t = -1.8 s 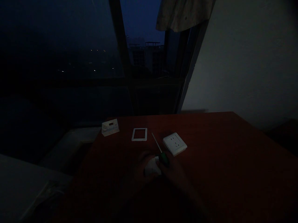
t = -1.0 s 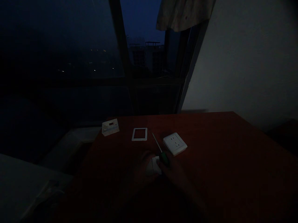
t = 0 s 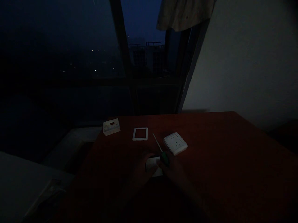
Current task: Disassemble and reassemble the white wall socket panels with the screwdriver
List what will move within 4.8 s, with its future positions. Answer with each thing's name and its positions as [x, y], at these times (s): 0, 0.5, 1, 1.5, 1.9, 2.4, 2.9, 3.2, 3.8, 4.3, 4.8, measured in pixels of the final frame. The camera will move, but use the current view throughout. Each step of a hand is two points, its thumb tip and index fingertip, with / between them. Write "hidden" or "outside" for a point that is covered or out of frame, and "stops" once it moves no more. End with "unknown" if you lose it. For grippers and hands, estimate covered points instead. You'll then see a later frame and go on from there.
green-handled screwdriver: [163, 154] [163, 153] [163, 153] [166, 159] [171, 162] [171, 161] [171, 161] [171, 161] [172, 161] [168, 161] [166, 160]
white square cover frame: [140, 134] [140, 134] [140, 134] [140, 134] [140, 134] [140, 134] [141, 134] [140, 134] [154, 163] [154, 167] [154, 167]
left hand: [156, 165]/[155, 155] [153, 161]/[155, 155] [152, 159]/[156, 155] [153, 169]/[153, 154] [158, 182]/[158, 154] [157, 180]/[159, 156] [141, 141]/[143, 136] [139, 140]/[144, 138] [152, 175]/[158, 172] [148, 175]/[152, 160] [151, 180]/[151, 156]
right hand: [160, 161]/[160, 155] [160, 159]/[160, 156] [160, 159]/[160, 155] [168, 166]/[165, 162] [171, 168]/[169, 163] [171, 168]/[168, 164] [172, 168]/[169, 163] [171, 169]/[169, 163] [168, 165]/[167, 165] [165, 166]/[165, 166] [163, 167]/[163, 166]

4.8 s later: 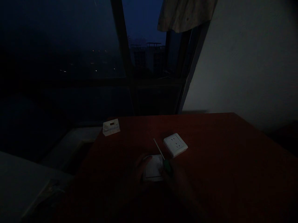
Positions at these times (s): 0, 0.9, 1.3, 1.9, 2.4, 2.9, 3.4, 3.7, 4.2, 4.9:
green-handled screwdriver: [165, 161] [163, 162] [166, 161] [164, 162] [165, 162] [165, 162] [163, 165] [164, 164] [164, 163] [173, 164]
white wall switch panel: [154, 168] [154, 168] [154, 168] [154, 168] [154, 168] [155, 168] [154, 166] [154, 166] [155, 166] [152, 161]
white square cover frame: [153, 168] [154, 169] [154, 169] [154, 169] [154, 168] [155, 168] [154, 166] [154, 166] [155, 166] [152, 161]
left hand: [150, 182]/[151, 157] [148, 170]/[151, 156] [147, 163]/[150, 155] [153, 180]/[155, 157] [151, 183]/[155, 158] [155, 184]/[156, 156] [157, 182]/[156, 155] [149, 172]/[147, 155] [155, 181]/[158, 155] [150, 173]/[150, 148]
right hand: [162, 168]/[163, 168] [161, 170]/[161, 165] [165, 168]/[163, 166] [166, 169]/[163, 165] [166, 168]/[163, 166] [164, 169]/[163, 166] [164, 176]/[163, 171] [164, 175]/[162, 170] [164, 172]/[163, 171] [172, 171]/[170, 164]

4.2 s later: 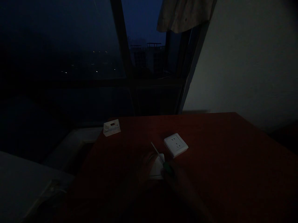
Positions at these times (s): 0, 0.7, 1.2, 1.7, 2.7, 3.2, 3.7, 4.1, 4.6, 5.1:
green-handled screwdriver: [165, 164] [174, 164] [173, 166] [173, 165] [191, 141] [174, 152] [189, 185] [188, 186] [185, 187] [186, 183]
white wall switch panel: [156, 167] [152, 161] [127, 152] [104, 144] stops
white square cover frame: [156, 167] [152, 161] [127, 152] [104, 144] stops
white five-hole wall socket: [176, 144] [176, 144] [176, 144] [176, 144] [175, 145] [163, 154] [162, 153] [162, 153] [160, 152] [159, 151]
white square cover frame: [176, 144] [176, 144] [176, 144] [176, 144] [175, 144] [163, 153] [162, 153] [162, 152] [160, 151] [159, 150]
left hand: [156, 182]/[158, 155] [150, 173]/[151, 148] unknown
right hand: [165, 172]/[163, 171] [172, 171]/[170, 164] [172, 172]/[169, 168] [172, 173]/[170, 167] [187, 144]/[187, 144] [173, 156]/[172, 153] [194, 197]/[192, 182] [192, 198]/[189, 181] [193, 195]/[187, 192] [186, 195]/[185, 182]

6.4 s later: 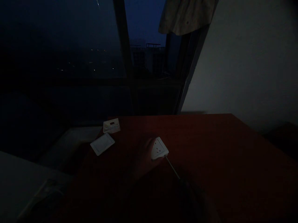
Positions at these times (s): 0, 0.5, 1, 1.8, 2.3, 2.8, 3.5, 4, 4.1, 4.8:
green-handled screwdriver: [181, 180] [183, 178] [186, 172] [174, 152] [186, 163] [195, 149] [192, 145] [187, 147] [185, 148] [185, 139]
white five-hole wall socket: [158, 149] [159, 150] [164, 156] [163, 156] [166, 161] stops
white square cover frame: [158, 148] [160, 149] [163, 154] [147, 141] stops
left hand: [161, 158]/[158, 139] [162, 159]/[159, 139] [164, 164]/[162, 142] [147, 148]/[151, 135] [163, 168]/[161, 146] [167, 180]/[161, 149] stops
right hand: [186, 194]/[182, 183] [187, 182]/[182, 172] [189, 177]/[186, 172] [174, 156]/[172, 152] [188, 172]/[184, 163] [209, 158]/[205, 148] [195, 135]/[198, 133] [187, 138]/[190, 136] [184, 140]/[189, 138] [183, 124]/[188, 127]

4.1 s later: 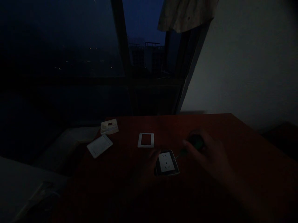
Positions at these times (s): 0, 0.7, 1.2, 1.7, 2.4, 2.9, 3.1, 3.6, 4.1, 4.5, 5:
green-handled screwdriver: [185, 151] [185, 141] [180, 147] [182, 145] [182, 150] [179, 146] stops
right hand: [184, 142]/[189, 139] [183, 125]/[188, 128] [179, 139]/[182, 136] [180, 134]/[182, 134] [187, 153]/[172, 133] [179, 146]/[173, 135] [180, 142]/[175, 136] [181, 141]/[174, 128] [183, 146]/[175, 135] [182, 137]/[181, 131] [182, 136]/[180, 131]

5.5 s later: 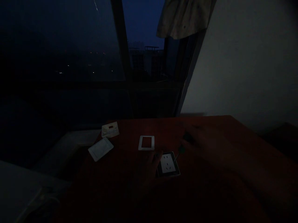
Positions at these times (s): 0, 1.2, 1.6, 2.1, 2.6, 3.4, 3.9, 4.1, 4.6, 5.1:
green-handled screwdriver: [182, 149] [182, 148] [181, 150] [182, 147] [182, 150] [183, 150] [188, 143] [180, 148] [178, 150] [178, 150]
left hand: [169, 179]/[162, 152] [169, 176]/[160, 151] [167, 175]/[160, 152] [168, 175]/[160, 151] [168, 177]/[160, 152] [167, 178]/[160, 152] [169, 174]/[165, 151] [169, 164]/[173, 161] [173, 161]/[176, 159] [171, 158]/[173, 158]
right hand: [183, 140]/[179, 130] [183, 140]/[181, 129] [183, 144]/[177, 128] [185, 141]/[181, 131] [189, 149]/[179, 136] [187, 144]/[182, 138] [201, 141]/[198, 142] [192, 151]/[186, 148] [189, 153]/[181, 151] [189, 152]/[183, 152]

